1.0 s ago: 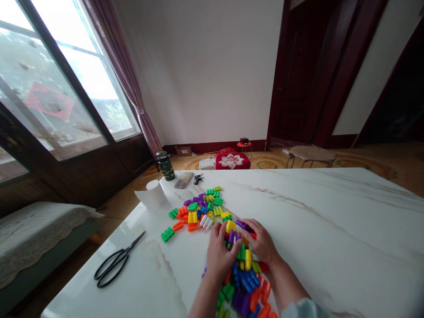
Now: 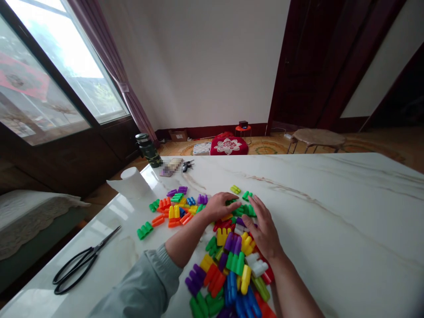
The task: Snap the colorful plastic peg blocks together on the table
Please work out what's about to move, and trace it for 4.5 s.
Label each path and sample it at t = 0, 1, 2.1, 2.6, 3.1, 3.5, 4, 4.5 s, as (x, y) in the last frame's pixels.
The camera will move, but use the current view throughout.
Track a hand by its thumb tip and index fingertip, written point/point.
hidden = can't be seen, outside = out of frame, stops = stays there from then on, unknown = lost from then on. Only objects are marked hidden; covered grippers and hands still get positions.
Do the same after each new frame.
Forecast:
pile of colorful peg blocks: (229, 256) (230, 253) (231, 262) (231, 263) (232, 264) (233, 261) (229, 258) (229, 270)
left hand: (242, 203)/(241, 198) (223, 216)/(226, 206) (225, 211)/(230, 200) (204, 236)/(196, 213) (212, 238)/(215, 222) (205, 213)/(207, 204) (208, 215)/(209, 206) (205, 211)/(205, 203)
right hand: (245, 214)/(248, 197) (244, 214)/(242, 208) (252, 209)/(248, 208) (251, 209)/(247, 208) (253, 208)/(246, 208) (260, 207)/(255, 204) (235, 185)/(240, 187) outside/(290, 298)

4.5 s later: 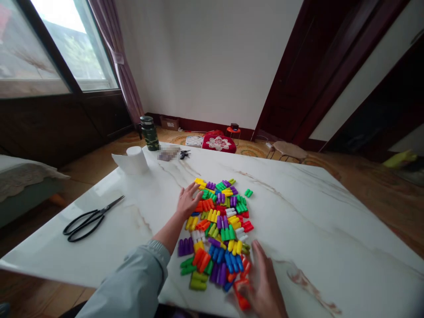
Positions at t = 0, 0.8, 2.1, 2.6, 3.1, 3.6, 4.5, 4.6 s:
pile of colorful peg blocks: (217, 230) (217, 223) (222, 212) (220, 219) (217, 215) (218, 216) (218, 211) (219, 208)
left hand: (202, 191)/(201, 185) (207, 274)/(210, 245) (209, 218)/(205, 199) (222, 272)/(215, 243) (215, 270)/(215, 242) (217, 271)/(222, 250) (223, 264)/(232, 251) (223, 246)/(230, 234)
right hand: (237, 279)/(255, 241) (226, 263)/(228, 241) (244, 217)/(253, 204) (234, 252)/(242, 238) (218, 264)/(233, 240) (223, 264)/(221, 247) (226, 251)/(224, 237) (225, 238)/(222, 224)

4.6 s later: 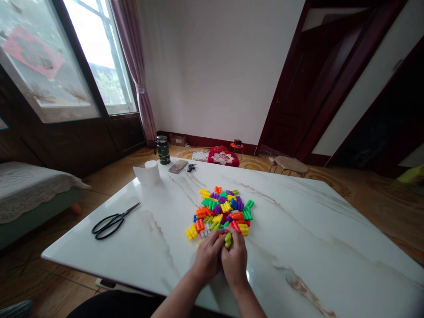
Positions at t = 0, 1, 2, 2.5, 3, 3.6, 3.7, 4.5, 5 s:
pile of colorful peg blocks: (222, 213) (218, 222) stops
green peg block: hidden hidden hidden hidden (235, 207) (250, 201) (254, 205) (245, 206) (247, 200)
left hand: (225, 248)/(232, 237) (210, 245)/(203, 220) (203, 235)/(203, 220) stops
right hand: (227, 241)/(225, 228) (233, 214)/(236, 208) (249, 226)/(248, 220) (219, 214)/(217, 204) (235, 211)/(235, 204) (247, 203)/(248, 202) (254, 208)/(255, 209) (252, 206)/(250, 205) (252, 201)/(249, 196)

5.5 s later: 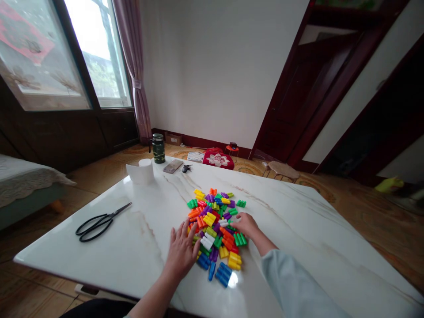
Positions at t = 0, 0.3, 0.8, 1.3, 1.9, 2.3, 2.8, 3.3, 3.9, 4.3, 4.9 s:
green peg block: (233, 220) (232, 221) (237, 220) (254, 209) (249, 206) stops
green peg block: (240, 239) (240, 239) (240, 239) (240, 239) (240, 239) (240, 239) (244, 245) (252, 244) hidden hidden hidden
orange peg block: hidden hidden hidden hidden hidden hidden hidden (228, 236) (228, 234) (228, 234) (231, 246)
left hand: (197, 239)/(197, 224) (197, 238)/(197, 224) (198, 238)/(197, 224) (197, 239)/(197, 224) (197, 239)/(197, 224) (198, 239)/(197, 224) (198, 238)/(197, 224) (205, 247)/(205, 225) (205, 247)/(205, 224) (205, 247)/(201, 222) (205, 247)/(201, 223)
right hand: (232, 224)/(236, 219) (231, 227)/(233, 223) (236, 221)/(235, 219) (259, 211)/(255, 208) (254, 207)/(252, 201) (244, 233)/(243, 227) (242, 246)/(242, 237) (247, 239)/(249, 236) (227, 245)/(228, 231) (230, 237)/(228, 234) (234, 247)/(233, 247)

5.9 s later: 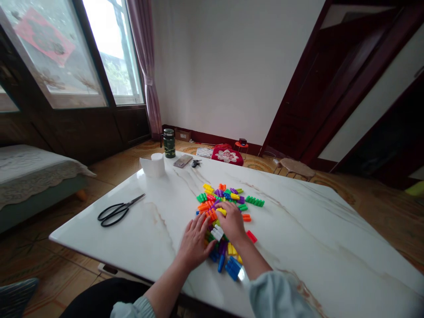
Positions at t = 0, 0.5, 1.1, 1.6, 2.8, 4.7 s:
orange peg block: hidden hidden (210, 195) (266, 226) (252, 204) (251, 204)
right hand: (220, 210)/(215, 207) (206, 207)/(205, 203) (212, 197)/(211, 195) (264, 225)/(264, 224) (254, 206)/(253, 204) (249, 222)/(249, 219)

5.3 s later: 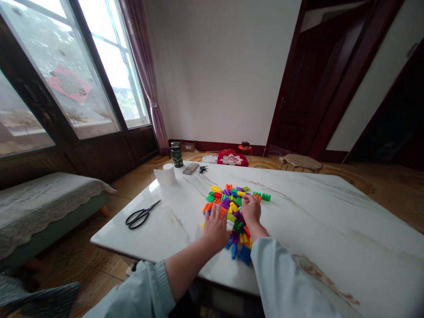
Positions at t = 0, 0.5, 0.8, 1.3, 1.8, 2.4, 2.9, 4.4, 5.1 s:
orange peg block: hidden (208, 208) (208, 208) (206, 208) (250, 182) (270, 219) (273, 234) stops
right hand: (244, 200)/(241, 198) (219, 197)/(214, 193) (215, 199)/(210, 195) (210, 210)/(203, 208) (244, 181)/(245, 182) (267, 219)/(268, 219) (269, 229)/(274, 228) (270, 200)/(270, 200) (260, 203)/(258, 202)

